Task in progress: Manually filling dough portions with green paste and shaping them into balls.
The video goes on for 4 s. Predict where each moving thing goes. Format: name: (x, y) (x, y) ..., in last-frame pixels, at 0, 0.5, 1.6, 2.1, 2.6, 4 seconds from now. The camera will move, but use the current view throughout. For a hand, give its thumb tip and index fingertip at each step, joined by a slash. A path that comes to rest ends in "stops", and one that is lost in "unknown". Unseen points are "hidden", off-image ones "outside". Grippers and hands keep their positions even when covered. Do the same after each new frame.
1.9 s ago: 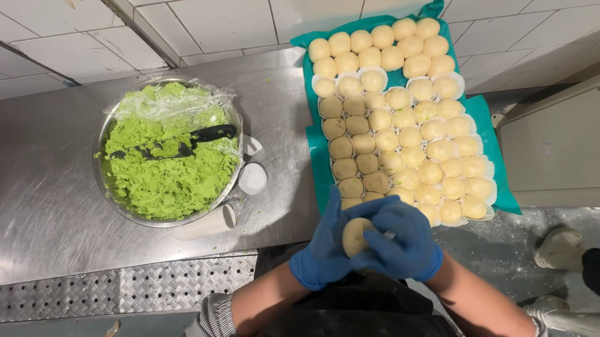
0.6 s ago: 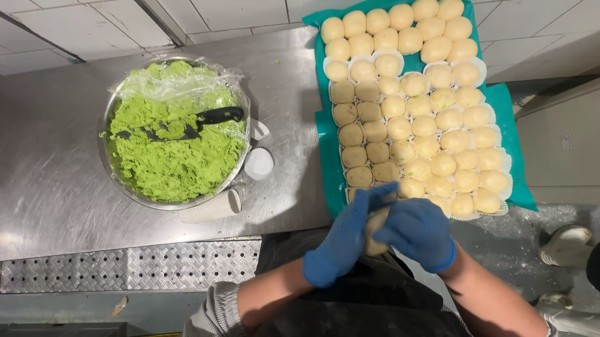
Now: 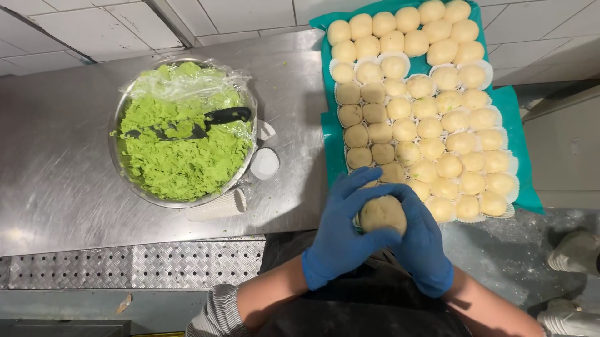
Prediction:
filled dough ball: (382, 217) (382, 231) (368, 228) (366, 229) (375, 219) (341, 220)
left hand: (397, 233)/(384, 183) (395, 233)/(402, 209) (333, 183)/(388, 176) (335, 183)/(381, 177) (351, 191)/(382, 179) (269, 177)/(338, 149)
right hand: (383, 219)/(384, 192) (371, 231)/(387, 197) (370, 232)/(376, 210) (363, 224)/(377, 220) (386, 202)/(391, 207) (327, 240)/(329, 207)

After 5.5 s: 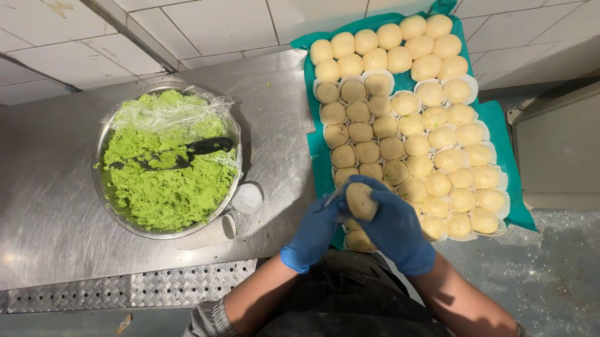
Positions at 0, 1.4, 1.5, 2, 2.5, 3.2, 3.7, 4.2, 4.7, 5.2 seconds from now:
filled dough ball: (361, 201) (403, 77) (404, 78) (401, 78) stops
pale dough portion: (426, 67) (426, 67) (426, 67) (426, 67) (423, 63) (444, 55) (436, 59) (346, 146) (323, 201) (291, 231)
white paper baking cup: (336, 197) hidden hidden hidden (400, 76) stops
left hand: (336, 201)/(350, 189) (262, 222)/(272, 209) (262, 222)/(273, 209) (261, 220)/(273, 211) (254, 221)/(267, 211) (241, 224)/(255, 215) (238, 226)/(252, 217) (307, 205)/(300, 177) (303, 212)/(304, 191) (269, 235)/(275, 218)
right hand: (354, 212)/(355, 186) (394, 82)/(394, 66) (395, 84)/(396, 67) (403, 84)/(396, 77) (422, 76)/(420, 54) (458, 47)/(454, 40) (432, 64)/(434, 48) (366, 139)/(362, 123) (327, 202)/(327, 187) (291, 236)/(294, 217)

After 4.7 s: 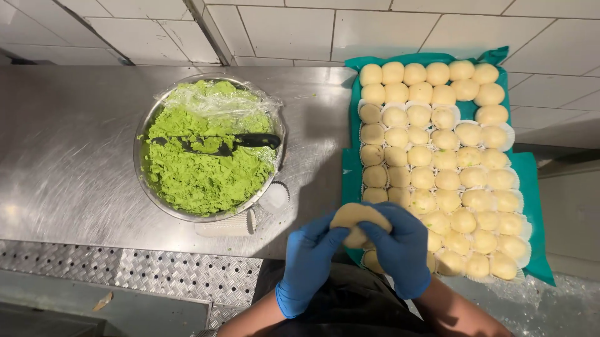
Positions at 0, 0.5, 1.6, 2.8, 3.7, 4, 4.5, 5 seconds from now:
pale dough portion: (359, 224) (315, 249) (238, 261) (230, 261) (242, 249) (240, 246) (165, 228) (138, 256)
black-handled knife: (221, 144) (221, 144) (221, 144) (221, 144) (221, 144) (221, 144) (221, 144) (237, 145)
left hand: (343, 232)/(346, 210) (302, 247)/(311, 231) (238, 252)/(247, 237) (231, 251)/(241, 241) (248, 257)/(253, 233) (241, 253)/(252, 224) (179, 227)/(191, 200) (137, 256)/(158, 238)
right hand: (366, 226)/(368, 211) (326, 253)/(332, 234) (259, 265)/(268, 246) (241, 267)/(251, 239) (267, 255)/(268, 239) (273, 252)/(270, 230) (248, 190)/(237, 174) (265, 151)/(271, 133)

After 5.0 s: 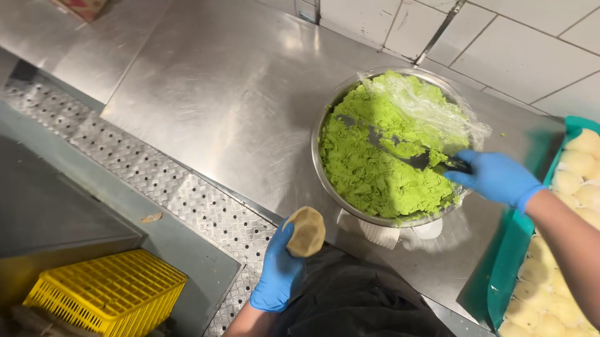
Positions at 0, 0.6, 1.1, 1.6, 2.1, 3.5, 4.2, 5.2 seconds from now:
pale dough portion: (305, 231) (295, 222) (299, 218) (299, 218) (299, 221) (347, 199) (299, 188) (339, 199)
black-handled knife: (411, 153) (439, 144) (410, 176) (412, 146) stops
portion of green paste: hidden hidden hidden hidden hidden (349, 201) (301, 190) (337, 197)
left hand: (287, 225)/(300, 212) (278, 214)/(294, 207) (280, 210)/(298, 202) (280, 211)/(299, 202) (280, 213)/(299, 203) (345, 196)/(352, 178) (290, 182)/(301, 172) (345, 200)/(354, 181)
right hand: (450, 175)/(455, 157) (491, 147)/(494, 139) (470, 205)/(455, 183) (436, 162)/(444, 143) (345, 154)/(330, 140) (403, 188)/(410, 170) (387, 197)/(396, 188) (352, 212)/(353, 204)

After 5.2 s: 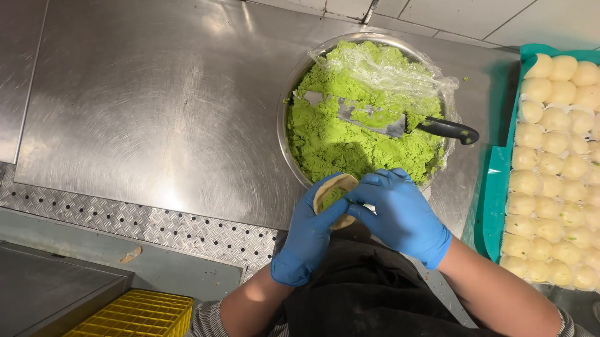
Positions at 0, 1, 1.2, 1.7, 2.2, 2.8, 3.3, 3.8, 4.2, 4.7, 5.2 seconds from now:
pale dough portion: (336, 200) (387, 217) (441, 236) (554, 278) outside outside outside outside outside outside outside
portion of green paste: (333, 198) (388, 216) (443, 235) (552, 276) outside outside outside outside outside outside outside
left hand: (342, 200)/(346, 176) (387, 212)/(395, 195) (446, 231)/(452, 215) (596, 290)/(587, 263) outside outside outside outside outside outside outside
right hand: (352, 210)/(351, 202) (427, 213)/(432, 196) (477, 249)/(471, 236) (573, 275)/(564, 263) outside outside outside outside outside outside outside

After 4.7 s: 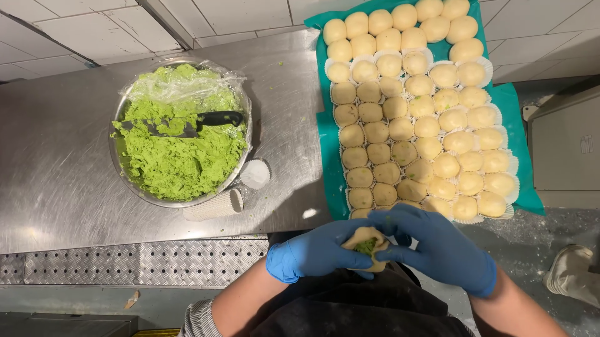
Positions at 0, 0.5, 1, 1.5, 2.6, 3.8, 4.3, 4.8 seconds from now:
pale dough portion: (367, 249) (365, 233) (366, 241) (363, 226) (371, 246) (367, 253) (369, 249) (365, 247)
portion of green paste: (366, 247) (364, 229) (366, 242) (361, 222) hidden hidden hidden hidden
left hand: (370, 264)/(390, 233) (368, 232)/(385, 217) (364, 239)/(383, 217) (364, 225)/(377, 202) (371, 242)/(388, 223) (334, 184)/(397, 194) (342, 207)/(397, 199) (344, 193)/(400, 203)
right hand: (381, 256)/(377, 232) (385, 232)/(385, 221) (383, 240)/(383, 227) (385, 233)/(386, 219) (377, 256)/(377, 234) (372, 263)/(376, 249) (367, 261)/(379, 250) (367, 257)/(378, 243)

